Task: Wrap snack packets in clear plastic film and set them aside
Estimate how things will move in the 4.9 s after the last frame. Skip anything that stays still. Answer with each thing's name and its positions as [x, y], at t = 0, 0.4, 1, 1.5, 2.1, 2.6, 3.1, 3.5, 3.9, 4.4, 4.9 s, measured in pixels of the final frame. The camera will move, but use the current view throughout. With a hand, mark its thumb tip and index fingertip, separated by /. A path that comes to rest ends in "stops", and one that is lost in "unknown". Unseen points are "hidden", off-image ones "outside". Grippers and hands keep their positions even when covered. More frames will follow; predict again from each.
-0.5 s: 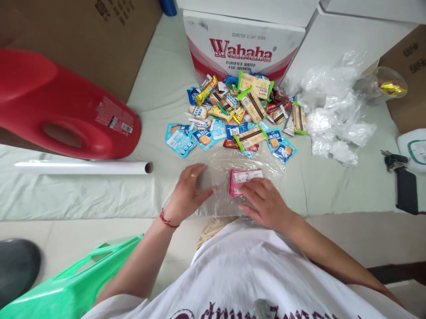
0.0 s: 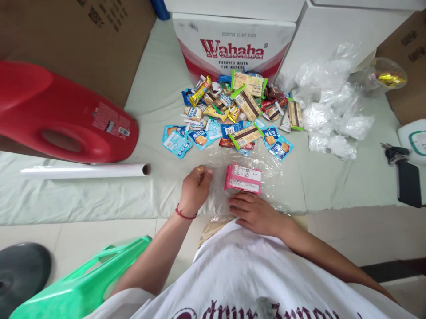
clear plastic film sheet: [241, 184] [242, 182] [240, 183] [240, 183] [243, 188] [244, 190] [241, 175] [241, 175] [242, 168] [248, 171] [248, 173]
left hand: [213, 171]/[211, 179] [206, 175]/[197, 168] [217, 192]/[219, 177] [216, 192]/[220, 176] [199, 214]/[217, 203] [205, 211]/[210, 211] [202, 168]/[200, 173] [244, 205]/[255, 200] [247, 192]/[257, 182] [244, 184]/[254, 181] [245, 186]/[255, 182]
right hand: [235, 222]/[228, 212] [248, 215]/[239, 207] [240, 190]/[234, 169] [245, 194]/[239, 168] [296, 214]/[281, 204] [284, 205]/[279, 204] [278, 174]/[283, 183] [279, 175]/[283, 184] [277, 151]/[275, 153] [256, 152]/[258, 153] [242, 156]/[243, 156]

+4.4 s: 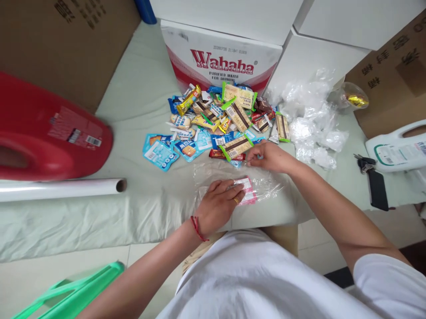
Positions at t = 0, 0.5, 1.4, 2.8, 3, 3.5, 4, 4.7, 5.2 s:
pink snack packet: [245, 191] [245, 191] [232, 195] [235, 192] [236, 192] [238, 191] [239, 193] stops
clear plastic film sheet: [240, 183] [239, 186] [234, 193] [253, 191] [253, 192] [256, 195] [259, 199] [263, 199] [260, 202]
left hand: [236, 198]/[246, 193] [237, 199]/[247, 195] [197, 195]/[206, 192] [230, 202]/[232, 188] [230, 201]/[231, 187] [230, 201]/[237, 186] stops
right hand: [247, 164]/[249, 165] [234, 168]/[234, 168] [242, 203]/[228, 202] [277, 185]/[287, 156] [266, 182]/[264, 162] [299, 200]/[293, 200] [279, 218]/[274, 220] [292, 194]/[296, 174] [286, 217]/[275, 216]

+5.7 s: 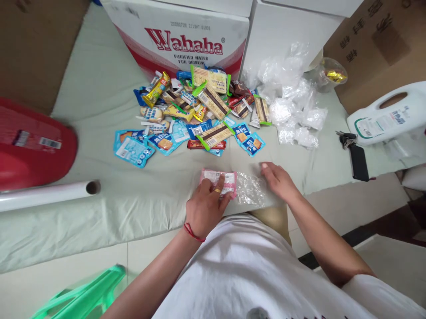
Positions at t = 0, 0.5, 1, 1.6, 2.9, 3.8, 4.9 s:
pink snack packet: [219, 183] [221, 185] [212, 179] [209, 180] [218, 176] [320, 143] [331, 62]
clear plastic film sheet: [242, 188] [240, 190] [215, 179] [209, 180] [218, 176] [319, 142] [331, 62]
left hand: [228, 192]/[222, 177] [227, 192]/[224, 178] [226, 195]/[222, 196] [221, 208]/[227, 188] [210, 184]/[219, 172] [262, 172]/[263, 171] [251, 162]/[242, 167]
right hand: [262, 166]/[259, 169] [250, 189]/[254, 185] [213, 174]/[213, 177] [227, 171]/[212, 167] [266, 184]/[253, 191] [325, 141]/[316, 150] unknown

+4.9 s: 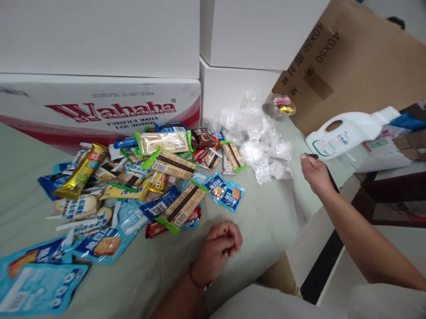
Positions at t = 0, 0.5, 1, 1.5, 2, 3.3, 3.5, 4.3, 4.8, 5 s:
clear plastic film sheet: [263, 173] [262, 174] [244, 215] [247, 223] [251, 228] [248, 218] [238, 226] [235, 233] [237, 239] [224, 252]
left hand: [240, 240]/[230, 248] [234, 225]/[225, 244] [238, 228]/[240, 226] [244, 232]/[236, 229] [225, 223]/[231, 217] [228, 223]/[211, 209] [211, 233]/[196, 224] [245, 241]/[249, 237] [234, 246]/[235, 245] [190, 262]/[186, 259]

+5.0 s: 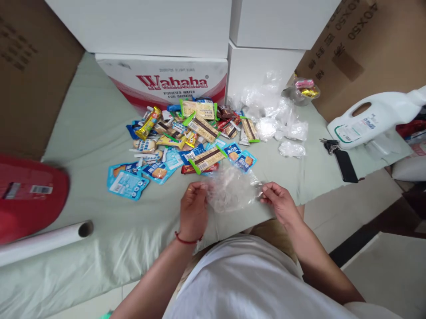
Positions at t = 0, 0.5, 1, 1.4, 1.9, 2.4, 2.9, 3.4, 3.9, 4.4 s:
clear plastic film sheet: [232, 191] [208, 199] [210, 196] [236, 195] [227, 207] [217, 202] [213, 204] [219, 208] [219, 207] [236, 203]
left hand: [208, 186]/[205, 188] [153, 224]/[147, 225] [254, 207]/[255, 203] [201, 190]/[203, 193] [180, 192]/[178, 198] [170, 183]/[171, 187] [158, 192]/[158, 197] [158, 191]/[159, 197] [156, 220]/[151, 218] [213, 208]/[217, 195]
right hand: [263, 188]/[264, 194] [263, 197]/[264, 203] [265, 198]/[266, 203] [277, 194]/[279, 198] [263, 174]/[268, 174] [253, 170]/[254, 172] [244, 194]/[247, 192] [261, 198]/[269, 200] [264, 193]/[271, 193] [265, 200]/[256, 192]

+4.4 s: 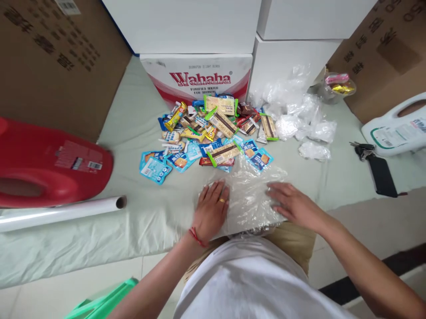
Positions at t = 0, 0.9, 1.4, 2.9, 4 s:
green-edged cracker packets: [224, 153] [221, 150] [220, 143] [238, 190] [239, 192]
left hand: [225, 201]/[230, 189] [231, 194]/[236, 181] [231, 193]/[234, 180] [218, 191]/[220, 176] [216, 190]/[211, 174]
right hand: [279, 200]/[270, 191] [223, 152]/[220, 144] [216, 159]/[215, 144] [237, 201]/[233, 176] [241, 200]/[236, 181]

